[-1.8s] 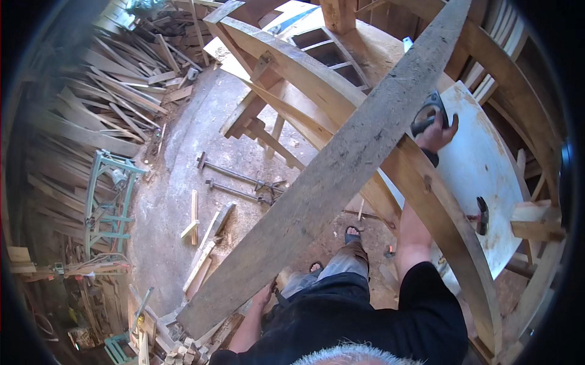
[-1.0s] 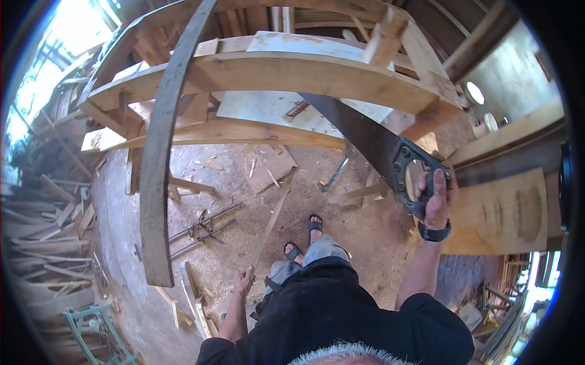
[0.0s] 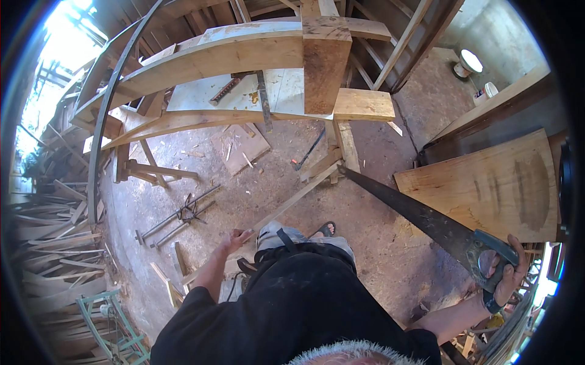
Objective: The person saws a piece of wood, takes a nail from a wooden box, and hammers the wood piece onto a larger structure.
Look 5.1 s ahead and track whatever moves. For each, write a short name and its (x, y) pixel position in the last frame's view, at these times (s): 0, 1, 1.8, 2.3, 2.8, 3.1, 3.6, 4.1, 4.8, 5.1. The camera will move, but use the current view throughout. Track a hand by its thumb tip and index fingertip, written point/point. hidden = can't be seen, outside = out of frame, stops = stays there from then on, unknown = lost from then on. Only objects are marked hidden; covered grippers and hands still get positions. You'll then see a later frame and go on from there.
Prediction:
hand saw with dark handle: (437, 226) (419, 119) (417, 108) (414, 112) (412, 113) (412, 113) (416, 121) (406, 111) (403, 105) (402, 105)
thin wooden strip: (294, 199) (381, 129) (369, 97) (371, 98) (370, 99) (373, 98) (374, 99) (374, 101) stops
left hand: (251, 231)/(248, 240) (361, 139)/(351, 148) (377, 94)/(367, 96) (378, 98)/(372, 97) (376, 96)/(370, 98) (377, 96)/(371, 97) (374, 97)/(370, 98) (377, 96)/(373, 97) stops
right hand: (508, 267)/(513, 235) (451, 158)/(459, 142) (434, 136)/(438, 124) (431, 141)/(434, 130) (431, 141)/(429, 134) (432, 142)/(429, 137) (435, 150)/(434, 139) (427, 141)/(425, 133) (428, 133)/(425, 127) (427, 133)/(424, 130)

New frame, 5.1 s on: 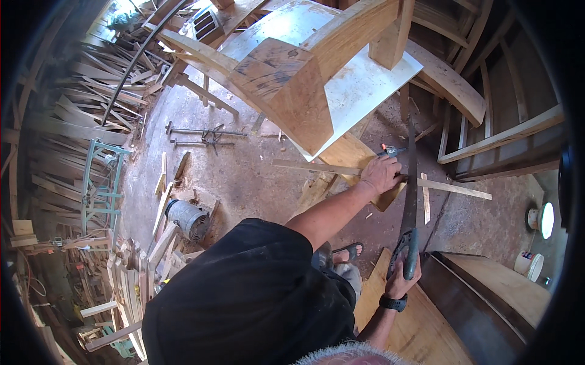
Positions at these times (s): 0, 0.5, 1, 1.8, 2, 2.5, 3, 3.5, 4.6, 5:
hand saw with dark handle: (409, 206) (418, 202) (425, 206) (421, 232) (427, 215) (429, 195) (420, 207) (419, 204) (415, 226) (418, 219)
left hand: (401, 178)/(397, 173) (400, 175)/(394, 171) (397, 173)/(393, 170) (397, 173)/(391, 171) (398, 170)/(391, 168) (397, 172)/(390, 167) (390, 182)/(386, 172) (390, 182)/(386, 173) (390, 182)/(386, 172) (389, 176)/(386, 168)
right hand: (399, 259)/(404, 252) (403, 259)/(408, 247) (399, 251)/(409, 236) (392, 284)/(404, 270) (398, 258)/(409, 247) (405, 228)/(417, 213) (392, 249)/(403, 234) (391, 248)/(402, 235) (385, 275)/(398, 261) (391, 268)/(401, 254)

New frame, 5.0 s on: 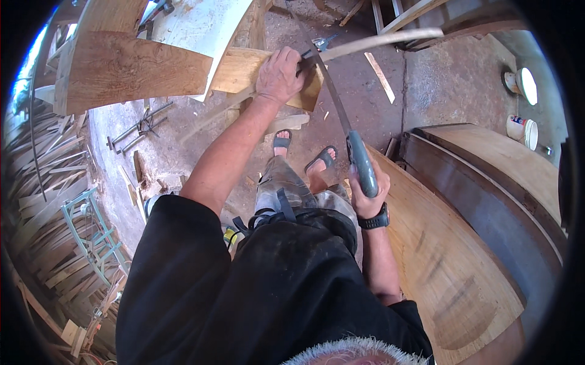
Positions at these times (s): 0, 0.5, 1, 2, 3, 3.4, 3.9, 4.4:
hand saw with dark handle: (340, 109) (329, 77) (336, 96) outside outside stops
thin wooden strip: (309, 62) (311, 64) (310, 65) (293, 80) (337, 66) (326, 74) (319, 134) (323, 147)
left hand: (306, 68)/(298, 61) (310, 69)/(298, 61) (312, 72)/(299, 64) (316, 72)/(315, 59) (327, 75)/(319, 67) (321, 86)/(309, 78) (314, 142)/(304, 146) (255, 180)/(253, 185)
right hand: (352, 176)/(359, 154) (340, 138)/(352, 110) (350, 158)/(356, 132) (269, 38)/(267, 9) (339, 51)/(352, 62) (346, 75)/(348, 70) (332, 131)/(336, 126) (275, 165)/(277, 159)

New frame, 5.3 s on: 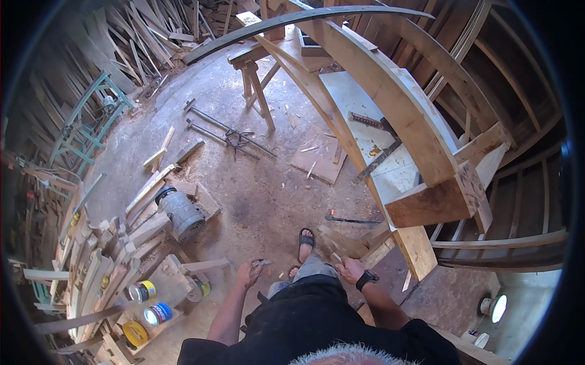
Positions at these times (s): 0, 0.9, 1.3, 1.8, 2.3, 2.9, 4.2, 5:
thin wooden strip: (337, 258) (325, 227) (310, 224) (317, 218) (327, 207) (327, 189) (331, 179) (318, 158)
thin wooden strip offcut: (261, 263) (224, 201) (224, 190) (224, 176) (231, 168) (241, 164) (232, 152) (222, 142)
left hand: (263, 265)/(261, 261) (226, 196)/(226, 196) (224, 180)/(225, 176) (229, 169)/(228, 167) (235, 165)/(233, 163) (242, 153)/(239, 154) (225, 139)/(224, 143) (203, 132)/(209, 137)
right hand: (336, 264)/(343, 264) (320, 230)/(320, 238) (304, 225)/(306, 229) (310, 221)/(311, 227) (323, 208)/(326, 212) (320, 184)/(325, 180) (337, 176)/(344, 174) (312, 161)/(314, 167)

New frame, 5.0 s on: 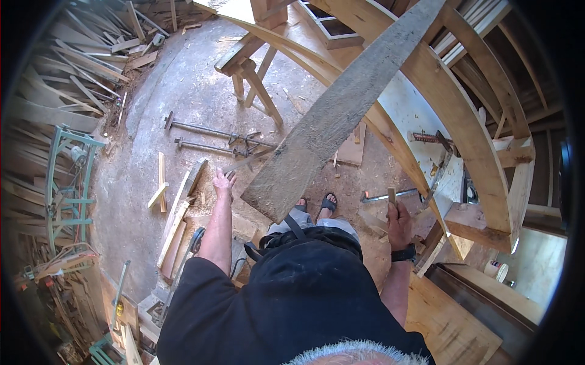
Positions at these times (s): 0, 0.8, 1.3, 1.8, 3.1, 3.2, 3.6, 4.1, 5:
thin wooden strip: (392, 198) (395, 207) (399, 213) (389, 231) (382, 242) (382, 241) hidden hidden hidden
thin wooden strip offcut: (239, 165) (274, 164) stops
wooden three-compartment nail box: (331, 26) hidden hidden (327, 0) (398, 82) (402, 84) (405, 84) (398, 87) (405, 96)
left hand: (217, 169)/(225, 168) (300, 159)/(302, 163) (350, 127)/(348, 129) (343, 52)/(340, 40) (428, 128)/(428, 116) (432, 128)/(434, 118) (396, 78)/(399, 76) (384, 71)/(378, 65) (361, 64)/(359, 63)
right hand: (390, 205)/(389, 206) (385, 211)/(388, 205) (392, 217)/(394, 211) (384, 231)/(386, 231) (376, 243)/(379, 245) (375, 242)/(378, 243) (370, 247)/(376, 247) (356, 270)/(360, 271) (379, 250)/(375, 249)

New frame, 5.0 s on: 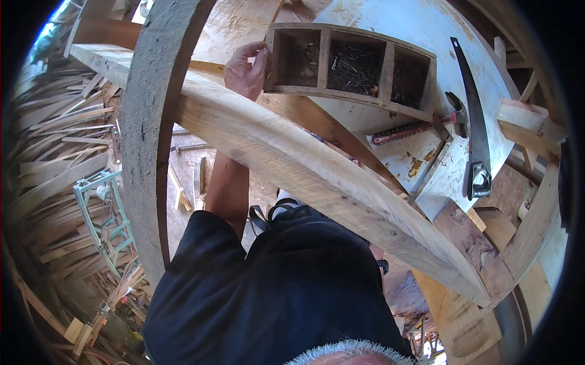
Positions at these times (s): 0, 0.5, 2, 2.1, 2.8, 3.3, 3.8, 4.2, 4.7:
thin wooden strip: hidden hidden hidden hidden hidden (383, 222) (379, 225) (381, 225) (390, 232)
small metal nail: hidden hidden hidden hidden hidden (352, 87) (369, 96) (369, 101) hidden
left hand: (264, 51)/(265, 46) (248, 78)/(248, 72) (290, 58)/(281, 52) (288, 58)/(280, 51) (300, 55)/(299, 55) (347, 87)/(347, 81) (368, 100)/(365, 79) (366, 103)/(366, 87) (378, 143)/(380, 135)
right hand: (372, 232)/(370, 229) (376, 230)/(373, 228) (371, 228)/(371, 227) (370, 227)/(370, 226) (370, 226)/(371, 224) (373, 222)/(376, 218) (368, 226)/(371, 223) (372, 225)/(374, 223) (378, 229)/(384, 222)

